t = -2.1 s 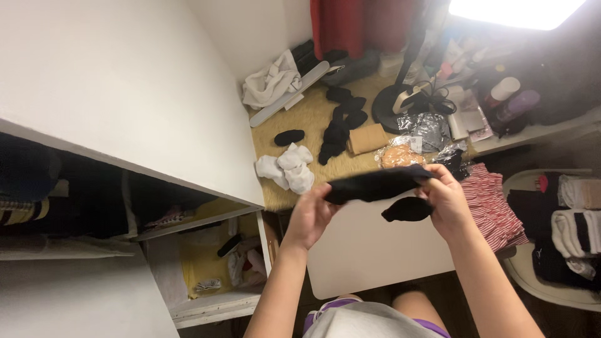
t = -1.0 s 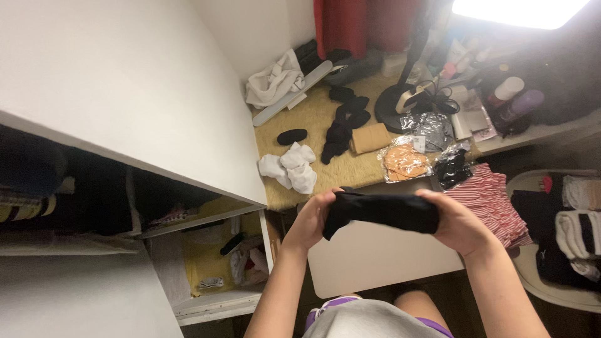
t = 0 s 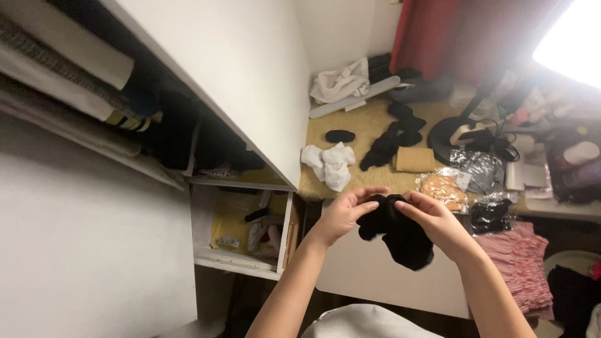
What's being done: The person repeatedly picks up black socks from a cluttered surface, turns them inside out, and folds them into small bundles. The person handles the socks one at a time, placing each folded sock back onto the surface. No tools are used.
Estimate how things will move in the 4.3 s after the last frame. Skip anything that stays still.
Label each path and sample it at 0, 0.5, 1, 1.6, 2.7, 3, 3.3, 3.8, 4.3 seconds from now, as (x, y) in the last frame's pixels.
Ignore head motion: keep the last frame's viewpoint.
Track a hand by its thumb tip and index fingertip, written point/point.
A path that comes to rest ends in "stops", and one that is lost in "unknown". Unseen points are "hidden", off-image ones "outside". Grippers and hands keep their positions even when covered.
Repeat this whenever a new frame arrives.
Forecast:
black socks: (398, 231) (372, 225) (354, 235) (347, 222) (376, 228) (349, 224) (340, 209) (334, 211) (335, 218)
left hand: (375, 200)/(385, 191) (357, 203)/(365, 195) (341, 212)/(347, 207) (330, 202)/(336, 203) (346, 202)/(356, 208) (305, 190)/(323, 194) (284, 197)/(303, 195) (273, 218)/(284, 209) (267, 217)/(278, 209)
right hand: (400, 205)/(396, 210) (381, 204)/(367, 209) (350, 207)/(352, 210) (343, 200)/(339, 203) (363, 197)/(361, 204) (367, 229)/(363, 226) (381, 197)/(372, 196) (378, 181)/(373, 186) (380, 191)/(374, 196)

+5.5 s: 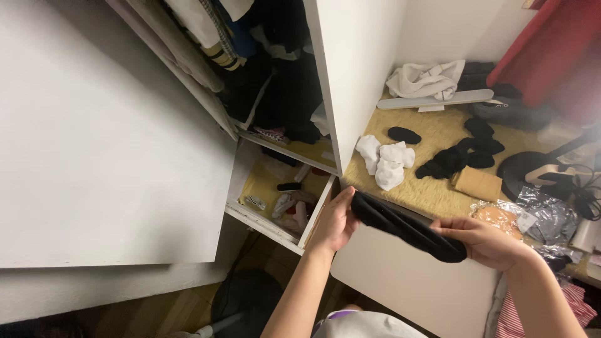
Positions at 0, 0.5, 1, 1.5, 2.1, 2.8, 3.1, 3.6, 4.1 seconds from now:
black socks: (407, 226) (407, 221) (405, 207) (420, 210) (416, 219) (429, 211) (407, 212) (396, 207) (403, 214)
left hand: (350, 190)/(357, 197) (355, 188)/(365, 195) (355, 183)/(371, 184) (364, 195)/(381, 196) (377, 186)/(396, 189) (383, 204)/(400, 204) (356, 187)/(373, 184) (350, 169)/(360, 173) (364, 183)/(378, 183)
right hand: (440, 229)/(430, 235) (468, 219)/(444, 223) (466, 220)/(445, 211) (479, 216)/(458, 208) (455, 223)/(453, 226) (476, 195)/(464, 191) (456, 206)/(434, 204) (438, 211)/(425, 217) (446, 209)/(423, 210)

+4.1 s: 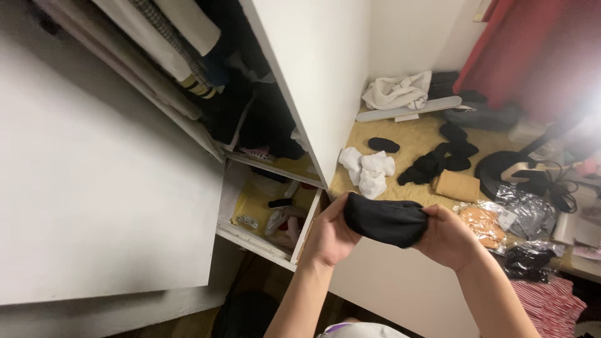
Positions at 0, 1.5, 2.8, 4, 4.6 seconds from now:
black socks: (385, 221) (380, 211) (389, 215) (384, 233) (386, 227)
left hand: (343, 195)/(356, 194) (330, 183)/(341, 186) (347, 200)/(359, 197) (363, 199)/(369, 209) (376, 191)/(381, 198)
right hand: (427, 212)/(406, 215) (428, 210)/(407, 212) (422, 207)/(416, 203) (404, 224)/(389, 227) (403, 227)/(386, 228)

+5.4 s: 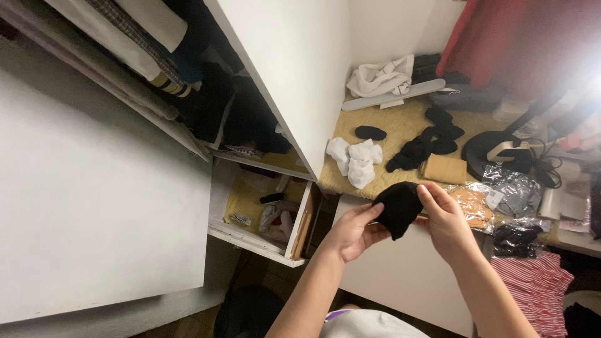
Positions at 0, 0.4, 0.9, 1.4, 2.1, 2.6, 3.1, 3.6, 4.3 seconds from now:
black socks: (397, 207) (397, 202) (395, 214) (394, 216) (406, 201) (399, 197) (401, 190) (398, 193) (406, 216)
left hand: (377, 203)/(389, 208) (371, 201)/(384, 202) (374, 195)/(388, 195) (383, 186)/(389, 193) (388, 198)/(389, 205) (377, 202)/(387, 202) (372, 194)/(365, 190) (390, 197)/(386, 191) (399, 220)/(406, 213)
right hand: (424, 190)/(411, 189) (429, 192)/(413, 192) (416, 202)/(406, 200) (408, 201)/(397, 206) (425, 187)/(412, 184) (418, 196)/(415, 191) (425, 198)/(421, 201) (407, 208)/(402, 204) (427, 198)/(408, 205)

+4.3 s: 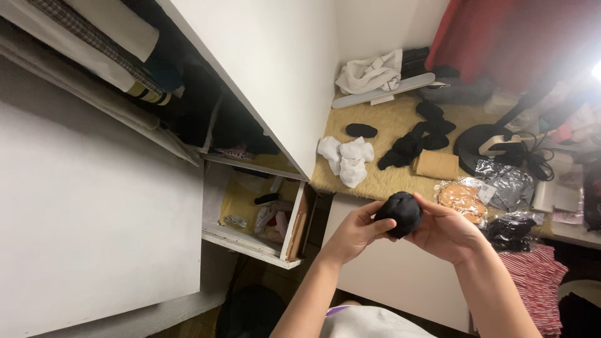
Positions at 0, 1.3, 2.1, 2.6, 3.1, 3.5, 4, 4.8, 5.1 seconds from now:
black socks: (399, 214) (392, 214) (389, 217) (396, 209) (411, 218) (409, 220) (413, 216) (387, 208) (419, 202)
left hand: (391, 220)/(399, 212) (393, 213)/(387, 205) (393, 203)/(384, 204) (377, 189)/(390, 202) (401, 210)/(398, 216) (390, 196)/(401, 216) (397, 219)/(399, 203) (400, 199)/(397, 192) (427, 197)/(423, 175)
right hand: (420, 194)/(401, 202) (404, 216)/(405, 216) (401, 223)/(404, 213) (416, 207)/(407, 209) (432, 204)/(415, 205) (432, 202)/(425, 201) (432, 208)/(429, 209) (420, 212)/(417, 208) (425, 204)/(414, 202)

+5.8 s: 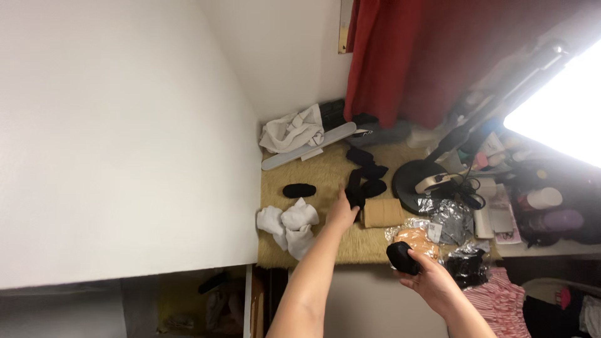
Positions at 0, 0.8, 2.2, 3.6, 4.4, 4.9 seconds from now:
black socks: (402, 257) (374, 184) (331, 204) stops
black socks: (354, 201) (318, 251) (381, 288) (386, 331) outside outside
left hand: (356, 208)/(339, 184) (309, 242)/(313, 238) (330, 264)/(337, 258) (328, 300)/(350, 303) (271, 308)/(302, 309) outside
right hand: (413, 252)/(401, 253) (382, 180)/(386, 179) (422, 278)/(419, 272) (421, 304)/(401, 297) (429, 306)/(410, 326) (378, 306)/(381, 329)

